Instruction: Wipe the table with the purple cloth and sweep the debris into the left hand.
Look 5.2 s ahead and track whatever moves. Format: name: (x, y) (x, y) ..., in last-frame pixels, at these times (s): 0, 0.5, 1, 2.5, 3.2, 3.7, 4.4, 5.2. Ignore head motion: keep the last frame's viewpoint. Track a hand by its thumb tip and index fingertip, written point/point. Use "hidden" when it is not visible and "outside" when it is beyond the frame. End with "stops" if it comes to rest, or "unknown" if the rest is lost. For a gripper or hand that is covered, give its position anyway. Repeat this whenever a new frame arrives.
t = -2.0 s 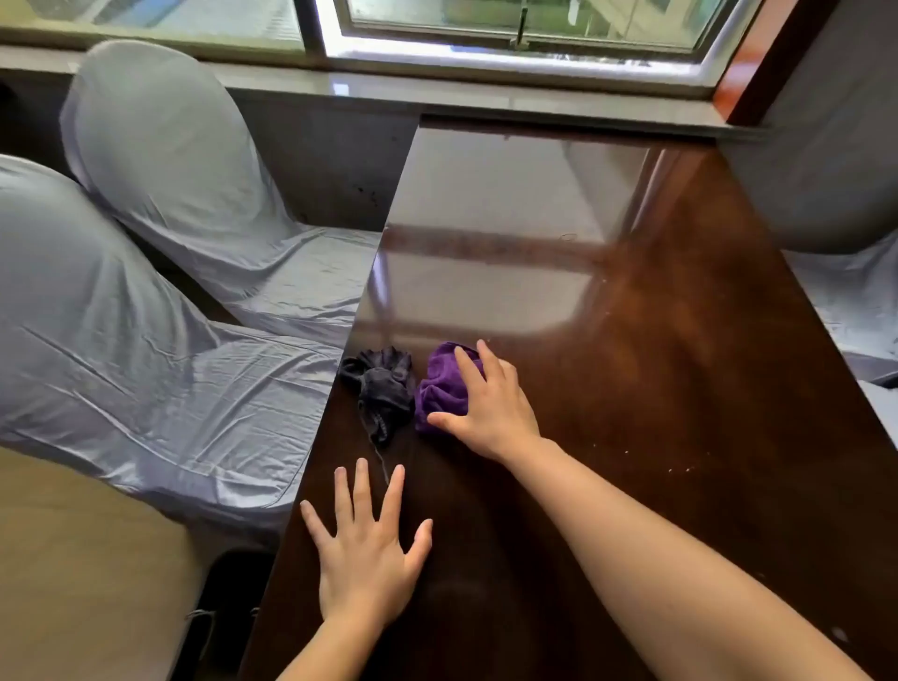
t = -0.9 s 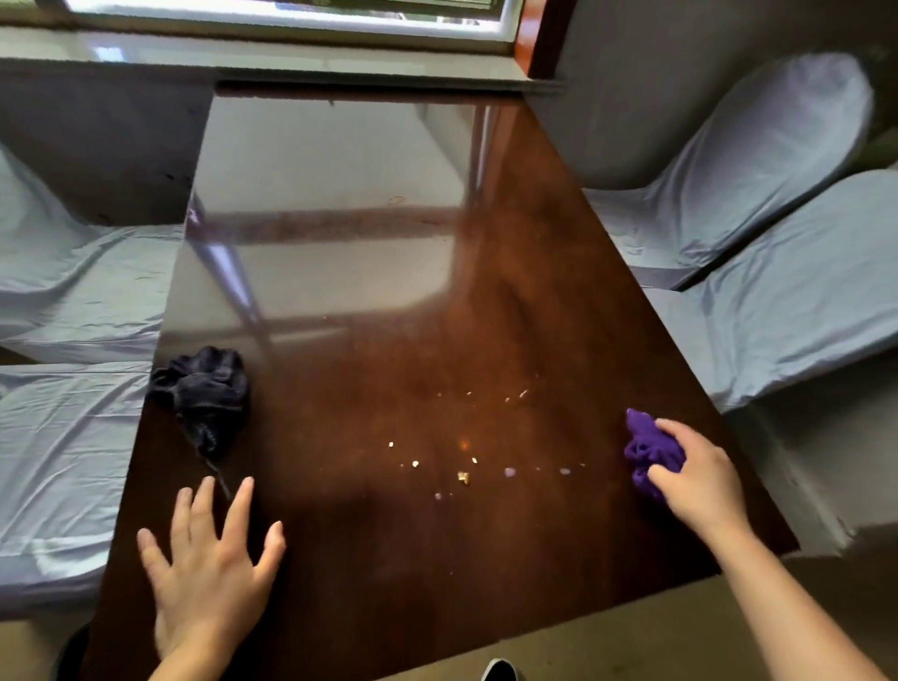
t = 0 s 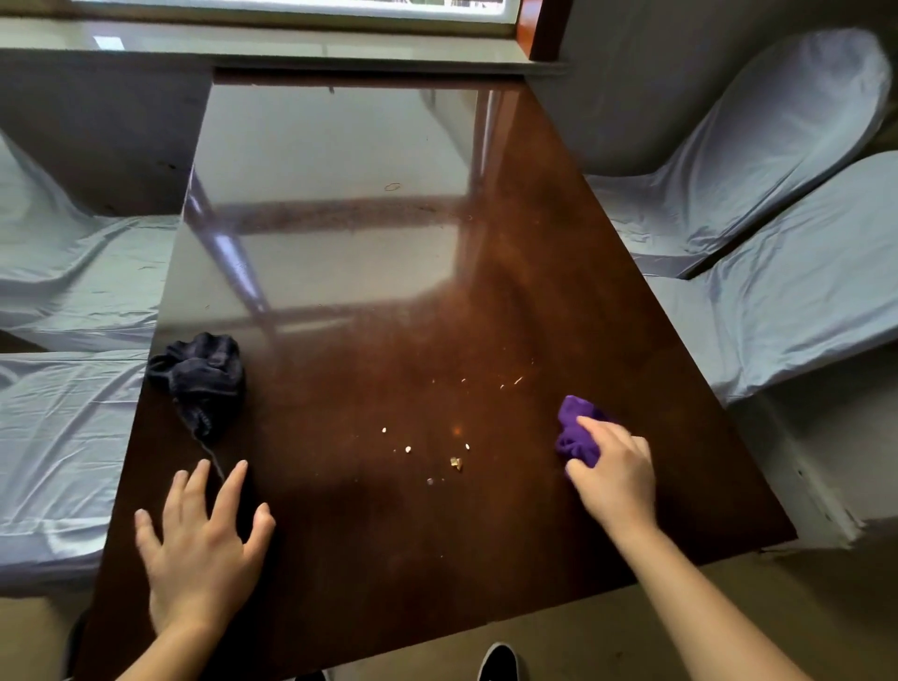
purple cloth: (581, 433) (466, 431) (392, 467) (344, 481) (223, 532) (321, 502) (319, 519) (289, 506)
small crumbs of debris: (436, 456) (436, 456) hidden (343, 492) (308, 514) (285, 529) stops
left hand: (265, 511)/(239, 471) (258, 512)/(238, 473) (252, 513)/(237, 473) (199, 512)/(207, 481) (109, 521)/(119, 491) (71, 527)/(96, 508) (35, 546)/(75, 513) (47, 549)/(76, 518)
right hand: (572, 470)/(579, 427) (477, 453)/(467, 406) (394, 487)/(386, 434) (354, 503)/(347, 447) (224, 558)/(226, 494) (312, 533)/(314, 480) (310, 551)/(319, 495) (283, 558)/(282, 498)

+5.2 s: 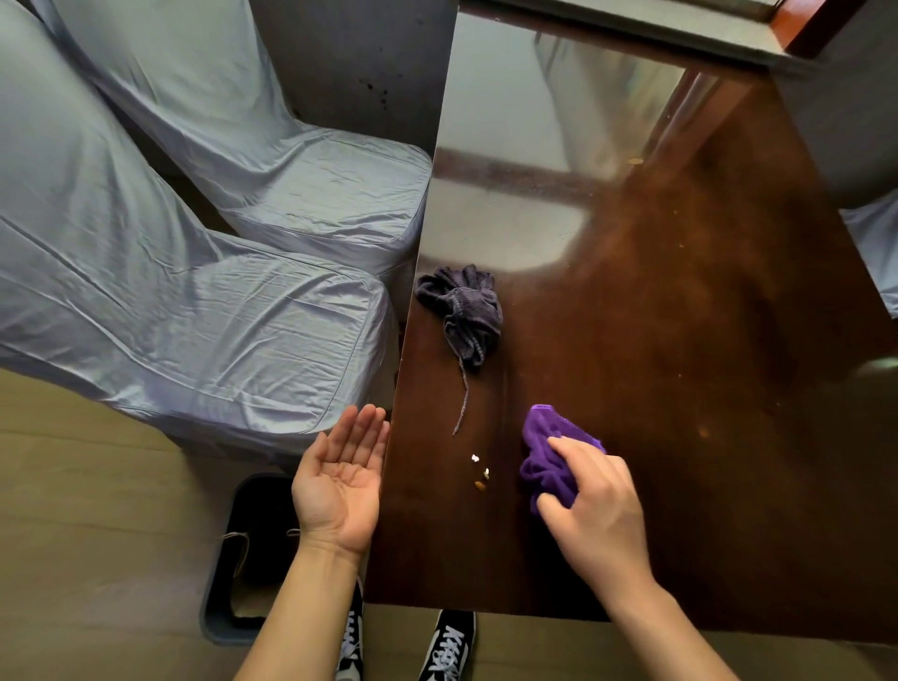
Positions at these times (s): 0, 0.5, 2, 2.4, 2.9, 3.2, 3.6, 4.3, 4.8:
purple cloth: (556, 458) (485, 448) (359, 483) (495, 460) (383, 484) (408, 483) (437, 471) (318, 489) (274, 532)
small crumbs of debris: (481, 472) (417, 478) hidden (366, 480) (365, 480) (364, 480) (357, 485) (230, 555) hidden
left hand: (338, 428)/(368, 409) (338, 428)/(368, 409) (337, 433)/(372, 411) (339, 435)/(367, 413) (335, 435)/(363, 413) (337, 436)/(362, 414) (328, 441)/(354, 419) (186, 513)/(212, 484) (199, 545)/(228, 526)
right hand: (549, 506)/(551, 449) (493, 480)/(495, 422) (359, 502)/(362, 449) (487, 468)/(494, 428) (398, 477)/(380, 442) (421, 470)/(394, 437) (451, 456)/(428, 427) (304, 478)/(301, 445) (270, 521)/(266, 494)

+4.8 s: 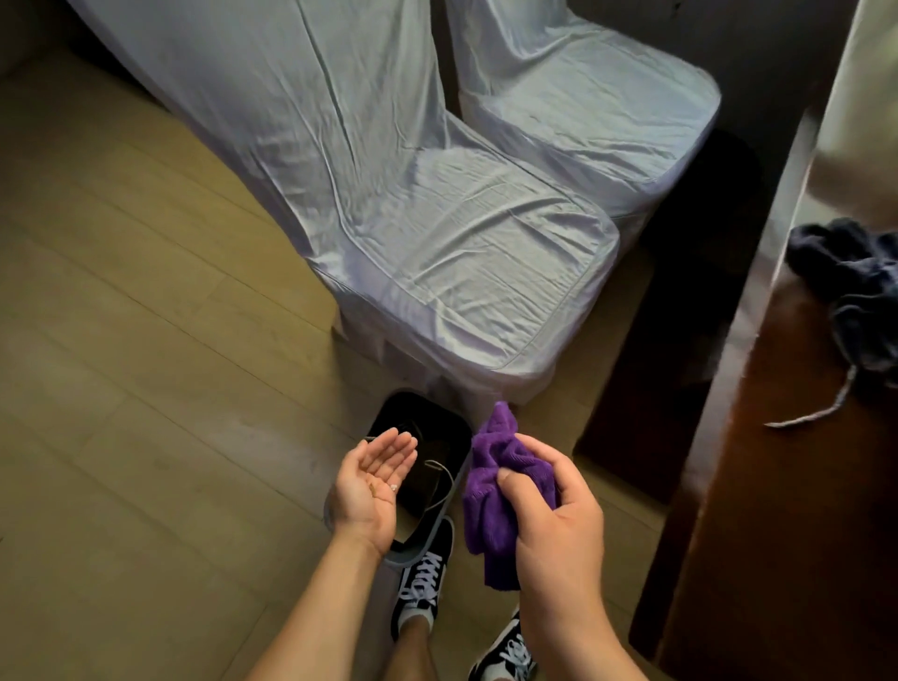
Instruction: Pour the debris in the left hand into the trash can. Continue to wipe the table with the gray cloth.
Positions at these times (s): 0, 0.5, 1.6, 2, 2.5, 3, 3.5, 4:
purple cloth: (505, 491) (488, 491) (473, 485) (571, 455) outside outside outside outside
dark gray cloth: (850, 288) (850, 288) (850, 288) (850, 288) (850, 288) (850, 288) (850, 288) (892, 354)
left hand: (369, 446)/(398, 438) (387, 439)/(398, 429) (353, 407)/(403, 407) (483, 379)/(491, 351) (820, 408)/(821, 325) outside outside outside/(883, 304)
right hand: (499, 474)/(509, 440) (482, 473)/(488, 450) (475, 468)/(482, 438) (583, 448)/(599, 399) outside outside outside outside

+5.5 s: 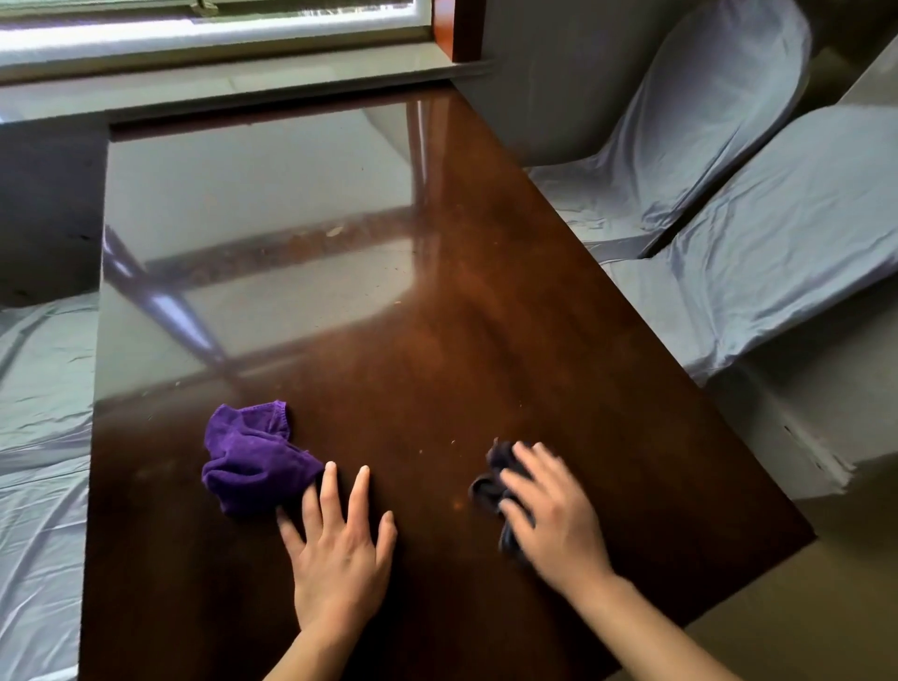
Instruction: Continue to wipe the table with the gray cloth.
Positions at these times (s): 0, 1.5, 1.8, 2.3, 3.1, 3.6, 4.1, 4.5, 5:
dark gray cloth: (501, 489) (503, 515) (509, 434) (471, 515) (462, 491) (467, 329) (468, 333) (393, 412) (411, 321)
right hand: (508, 518)/(503, 493) (492, 539)/(483, 486) (508, 419)/(510, 391) (475, 511)/(468, 498) (465, 556)/(453, 495) (435, 363)/(438, 330) (452, 356)/(458, 326) (396, 452)/(386, 418) (389, 362)/(394, 333)

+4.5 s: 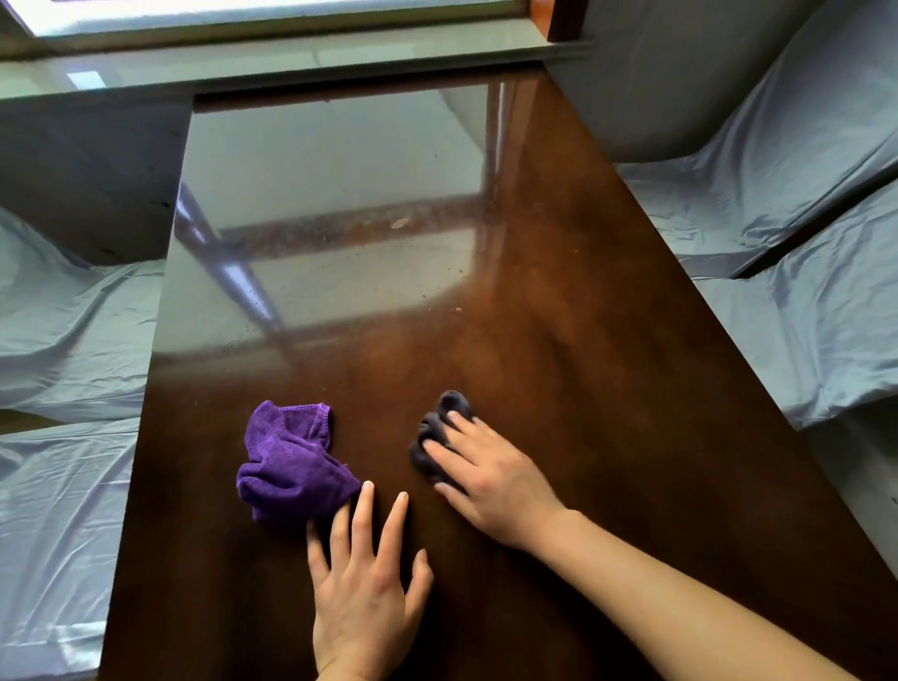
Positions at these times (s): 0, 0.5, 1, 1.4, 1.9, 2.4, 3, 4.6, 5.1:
dark gray cloth: (441, 434) (471, 332) (513, 331) (410, 362) (497, 306) (411, 315) (311, 379) hidden hidden
right hand: (440, 481)/(433, 440) (442, 376)/(451, 344) (485, 352)/(499, 323) (410, 396)/(402, 370) (470, 315)/(485, 293) (418, 339)/(413, 312) (312, 394)/(313, 385) unknown

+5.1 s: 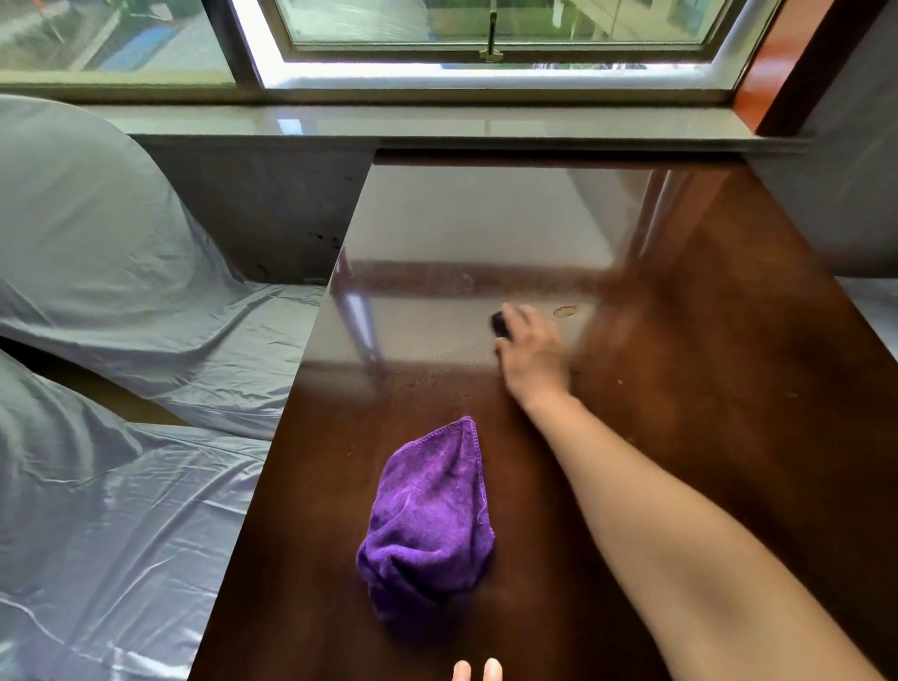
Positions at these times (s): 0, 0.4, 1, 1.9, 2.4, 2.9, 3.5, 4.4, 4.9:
dark gray cloth: hidden hidden (747, 506) outside outside (530, 597) (520, 457) (292, 659) (314, 509)

